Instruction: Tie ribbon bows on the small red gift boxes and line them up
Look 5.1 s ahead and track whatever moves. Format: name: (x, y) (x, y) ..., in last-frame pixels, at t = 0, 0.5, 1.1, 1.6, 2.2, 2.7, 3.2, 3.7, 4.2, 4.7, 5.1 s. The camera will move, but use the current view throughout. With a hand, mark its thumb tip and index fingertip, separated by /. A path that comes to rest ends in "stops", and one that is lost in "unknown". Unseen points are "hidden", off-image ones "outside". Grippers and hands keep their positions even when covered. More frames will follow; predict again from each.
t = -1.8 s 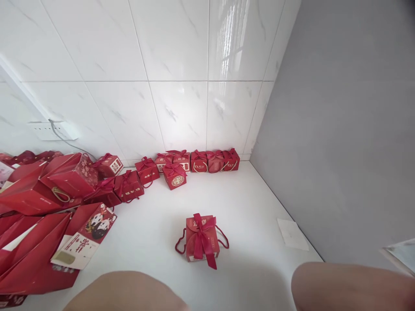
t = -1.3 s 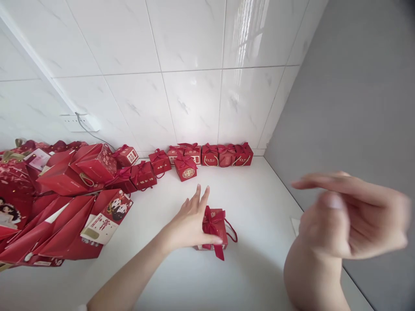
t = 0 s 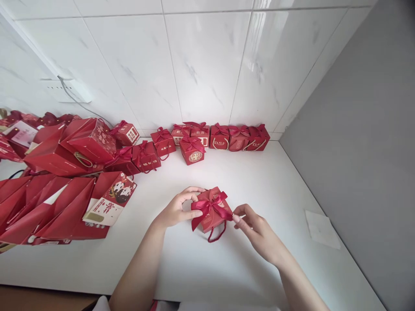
left hand: (203, 213)/(195, 210) (195, 192)/(200, 200) (194, 189)/(198, 197) (193, 191)/(193, 205) (197, 195)/(190, 206) (198, 194)/(190, 206) (189, 203)/(186, 212) (194, 217)/(191, 226) (193, 217)/(185, 224) (193, 223)/(189, 231) (185, 215)/(187, 220)
right hand: (235, 215)/(235, 218) (222, 221)/(232, 234) (222, 223)/(231, 238) (226, 221)/(235, 240) (229, 219)/(228, 233) (231, 221)/(238, 236) (228, 198)/(223, 194) (219, 207)/(224, 206) (215, 198)/(227, 202) (214, 197)/(223, 204) (215, 197)/(222, 206)

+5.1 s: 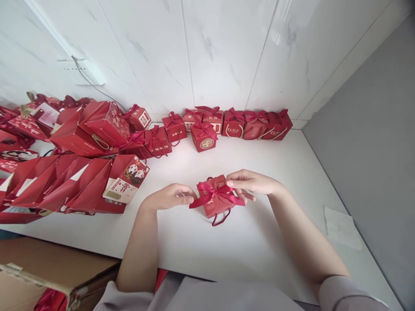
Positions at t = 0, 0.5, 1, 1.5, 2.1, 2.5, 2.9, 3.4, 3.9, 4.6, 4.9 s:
left hand: (194, 199)/(196, 204) (201, 196)/(196, 205) (200, 200)/(193, 207) (194, 210)/(191, 212) (214, 192)/(214, 191) (209, 195)/(213, 193) (203, 180)/(201, 178) (204, 185)/(196, 198) (206, 183)/(193, 193) (202, 181)/(192, 191) (200, 179)/(192, 188)
right hand: (226, 184)/(232, 194) (226, 187)/(236, 194) (225, 187)/(236, 193) (225, 186)/(232, 193) (224, 184)/(228, 191) (221, 184)/(222, 192) (227, 176)/(226, 177) (226, 185)/(233, 193) (225, 189)/(231, 197) (226, 186)/(234, 197) (225, 185)/(231, 196)

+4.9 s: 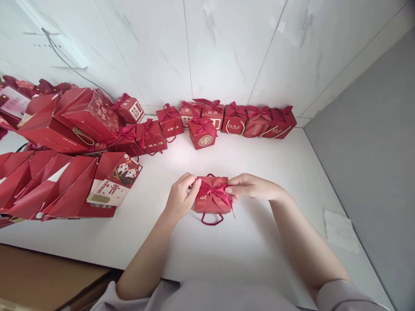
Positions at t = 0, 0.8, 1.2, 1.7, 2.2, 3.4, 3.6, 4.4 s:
small red gift box with ribbon bow and cord handles: (212, 195) (213, 194) (213, 194) (213, 197) (215, 202) (217, 203) (216, 202) (211, 176)
left hand: (198, 181)/(189, 192) (199, 182)/(187, 192) (197, 180)/(188, 191) (200, 201)/(194, 212) (200, 210)/(197, 217) (202, 224)/(201, 229) (201, 225)/(200, 226) (196, 189)/(195, 169)
right hand: (227, 190)/(233, 201) (227, 189)/(232, 199) (227, 186)/(232, 197) (234, 206)/(237, 207) (238, 210)/(234, 211) (246, 214)/(237, 204) (245, 210)/(234, 195) unknown

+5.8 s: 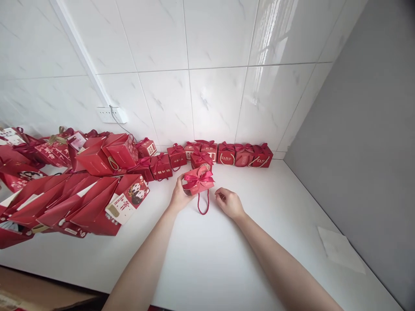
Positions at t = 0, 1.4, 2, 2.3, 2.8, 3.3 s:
small red gift box with ribbon bow and cord handles: (199, 181) (208, 190) (207, 190) (206, 192) (206, 191) (206, 185)
left hand: (198, 193)/(187, 175) (199, 201)/(198, 183) (196, 194)/(202, 188) (196, 197)/(202, 189) (198, 198)/(201, 192) (197, 191)/(200, 187)
right hand: (219, 197)/(216, 196) (221, 196)/(219, 183) (219, 204)/(220, 180) (218, 206)/(218, 181) (220, 198)/(217, 182) (218, 196)/(218, 179)

